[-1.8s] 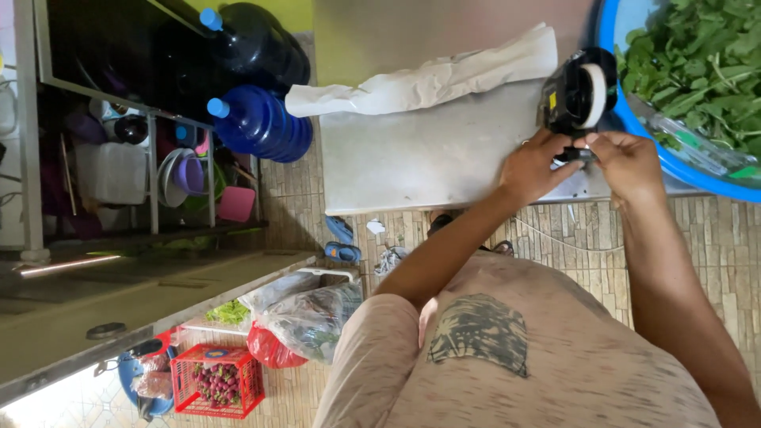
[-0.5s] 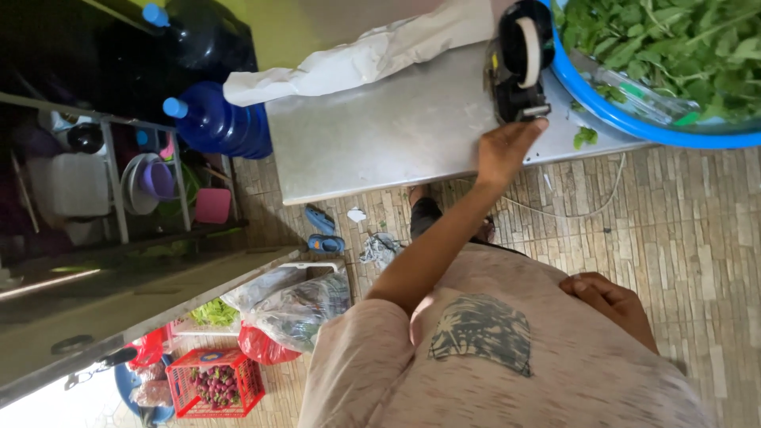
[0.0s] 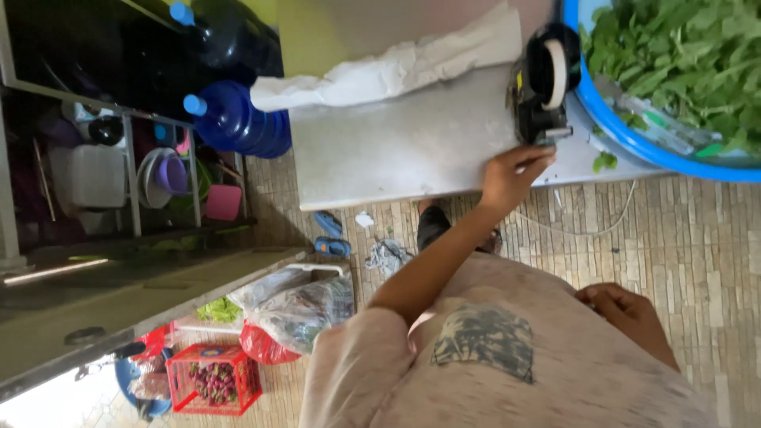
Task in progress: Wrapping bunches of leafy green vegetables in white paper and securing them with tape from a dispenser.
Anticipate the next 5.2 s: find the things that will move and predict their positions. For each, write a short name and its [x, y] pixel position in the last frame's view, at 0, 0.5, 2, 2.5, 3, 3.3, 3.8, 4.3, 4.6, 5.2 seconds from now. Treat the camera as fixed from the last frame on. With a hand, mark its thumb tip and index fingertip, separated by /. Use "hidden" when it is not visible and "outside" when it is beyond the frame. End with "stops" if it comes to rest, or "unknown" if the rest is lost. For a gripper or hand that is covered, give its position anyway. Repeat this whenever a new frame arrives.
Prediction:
white paper-wrapped vegetable bundle: [390, 71] [390, 71] [390, 71] [387, 80] [388, 76] [387, 65] [406, 85] [379, 134] [378, 128] [400, 101]
strip of clear tape: [565, 220] [439, 107] [428, 124] [432, 136] [432, 132] [427, 116] hidden hidden hidden hidden
left hand: [550, 163]/[552, 150] [413, 16]/[416, 16] [426, 53]/[411, 0] [415, 111]/[417, 52] [404, 92]/[412, 57] [401, 86]/[411, 52] [396, 116]/[431, 81] [404, 195]/[429, 131] [405, 150]/[416, 109] [422, 126]/[431, 66]
right hand: [591, 291]/[576, 301] [466, 178]/[454, 188] [445, 164]/[438, 171] [446, 168]/[440, 171] [448, 165]/[441, 168] [449, 145]/[443, 145] [498, 80]/[488, 77] [526, 98]/[464, 55] [535, 90]/[455, 57] [434, 42]/[445, 5]

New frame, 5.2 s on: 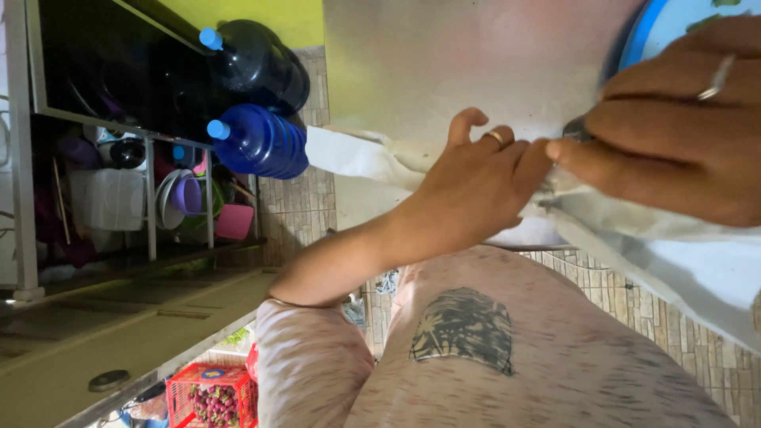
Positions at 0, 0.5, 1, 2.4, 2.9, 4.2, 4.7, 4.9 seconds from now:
white paper-wrapped vegetable bundle: [499, 190] [505, 150] [523, 102] [499, 119] [440, 147] [416, 127] [488, 70] [518, 79]
left hand: [509, 207]/[538, 160] [533, 152]/[529, 141] [553, 116]/[544, 76] [536, 121]/[534, 99] [458, 159]/[465, 125] [516, 250]/[522, 244] [472, 186]/[452, 149] [467, 181]/[453, 152]
right hand: [573, 160]/[586, 125] [566, 185]/[575, 192] [608, 213]/[612, 226] [572, 93]/[595, 117] [538, 87]/[547, 80] [458, 161]/[443, 163] [466, 139]/[468, 112] [492, 126]/[474, 124]

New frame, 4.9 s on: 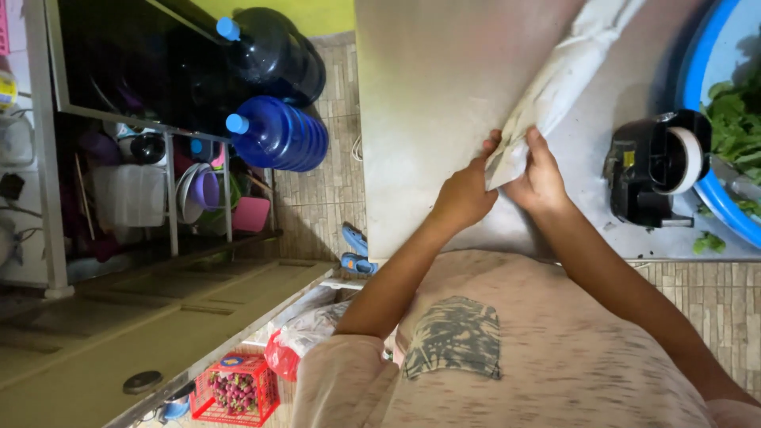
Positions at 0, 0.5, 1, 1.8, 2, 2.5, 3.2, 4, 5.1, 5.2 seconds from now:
white paper-wrapped vegetable bundle: [559, 81] [567, 69] [551, 75] [585, 128] stops
strip of clear tape: hidden hidden hidden hidden hidden [685, 303] [670, 303] [574, 261] [543, 220] [544, 220]
left hand: [502, 189]/[486, 156] [523, 185]/[480, 170] [500, 165]/[486, 157] [644, 250]/[634, 215] [647, 224]/[641, 202] [641, 217]/[642, 199] [675, 235]/[668, 235] [525, 208]/[530, 202] [497, 183]/[482, 176] [495, 184]/[474, 174]
right hand: [528, 130]/[507, 127] [533, 129]/[504, 131] [511, 164]/[508, 162] [668, 197]/[655, 197] [668, 199]/[659, 205] [696, 352]/[675, 349] [687, 382]/[662, 380] [634, 319]/[616, 326] [600, 237]/[596, 247] [600, 237]/[595, 247]

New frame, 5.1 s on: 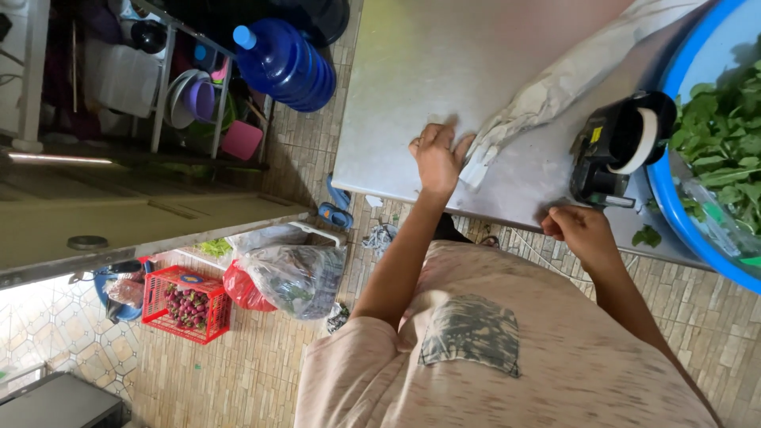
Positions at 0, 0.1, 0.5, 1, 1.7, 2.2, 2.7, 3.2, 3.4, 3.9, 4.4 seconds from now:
white paper-wrapped vegetable bundle: [568, 77] [568, 77] [569, 77] [568, 76] [585, 97] [578, 89] [572, 89] [574, 95] [567, 101] [568, 108] [564, 106]
strip of clear tape: [505, 181] [506, 180] [521, 192] [519, 189] hidden hidden hidden hidden hidden hidden hidden
left hand: [472, 134]/[459, 122] [469, 134]/[452, 117] [505, 178]/[470, 138] [499, 166]/[482, 154] [518, 194]/[502, 187] [502, 178]/[485, 172] [499, 179]/[479, 189] [522, 194]/[500, 189] [521, 210]/[503, 207] [486, 141]/[511, 147] [462, 136]/[481, 153]
right hand: [553, 209]/[547, 218] [553, 208]/[546, 218] [553, 207]/[545, 218] [547, 202]/[540, 211] [472, 145]/[472, 155] [565, 138]/[541, 151] [646, 183]/[655, 162] [542, 134]/[516, 137] [528, 138]/[510, 140] [530, 144]/[515, 143] [525, 146]/[510, 149]

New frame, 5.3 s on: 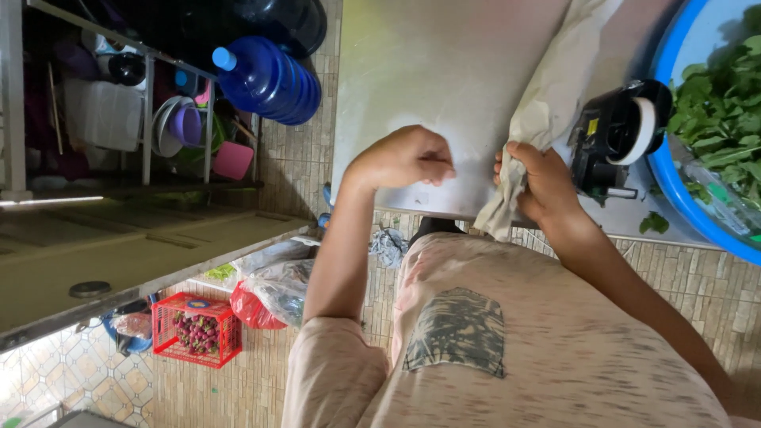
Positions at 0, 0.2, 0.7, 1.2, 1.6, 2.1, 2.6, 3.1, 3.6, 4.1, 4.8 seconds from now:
white paper-wrapped vegetable bundle: [549, 97] [542, 95] [536, 87] [537, 85] [530, 83] [524, 86] [534, 94] [534, 97] [532, 97] [541, 94] [554, 81]
left hand: [450, 173]/[449, 175] [488, 172]/[478, 184] [563, 167]/[550, 186] [521, 150]/[506, 162] [512, 144]/[501, 164] [490, 139]/[486, 159] [474, 150]/[486, 159] [484, 171]/[492, 154] [480, 169]/[482, 163] [477, 165]/[480, 161] [498, 169]/[493, 169]
right hand: [507, 147]/[507, 142] [498, 141]/[504, 135] [502, 139]/[499, 142] [500, 123]/[491, 135] [550, 142]/[504, 164] [525, 186]/[517, 179] [482, 164]/[478, 158] [491, 146]/[485, 140] [525, 134]/[509, 131] [505, 140]/[502, 131] [505, 129]/[525, 114]

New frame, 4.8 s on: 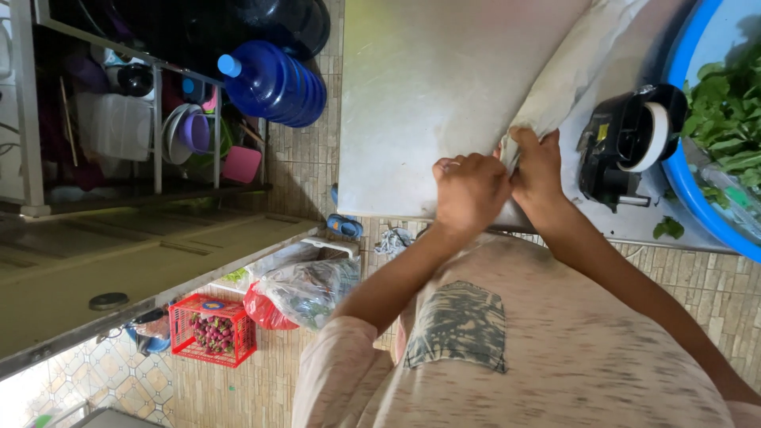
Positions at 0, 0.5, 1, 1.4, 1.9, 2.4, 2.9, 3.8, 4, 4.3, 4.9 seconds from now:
white paper-wrapped vegetable bundle: [561, 83] [548, 76] [517, 81] [508, 74] [509, 86] [545, 80] [488, 93] [527, 154] stops
left hand: [504, 176]/[498, 176] [513, 176]/[482, 143] [479, 166]/[498, 170] [439, 152]/[459, 161] [386, 163]/[380, 160] [478, 140]/[474, 102] [439, 127]/[428, 112] [626, 202]/[620, 175] [624, 195]/[623, 173] [626, 196]/[621, 172] [642, 210]/[635, 199]
right hand: [511, 134]/[531, 118] [538, 117]/[540, 111] [545, 146]/[533, 141] [549, 165]/[539, 157] [666, 198]/[666, 194] [631, 188]/[620, 185] [636, 181]/[620, 182] [634, 181]/[631, 185] [647, 221]/[638, 221] [642, 339]/[623, 338] [634, 349]/[617, 349]

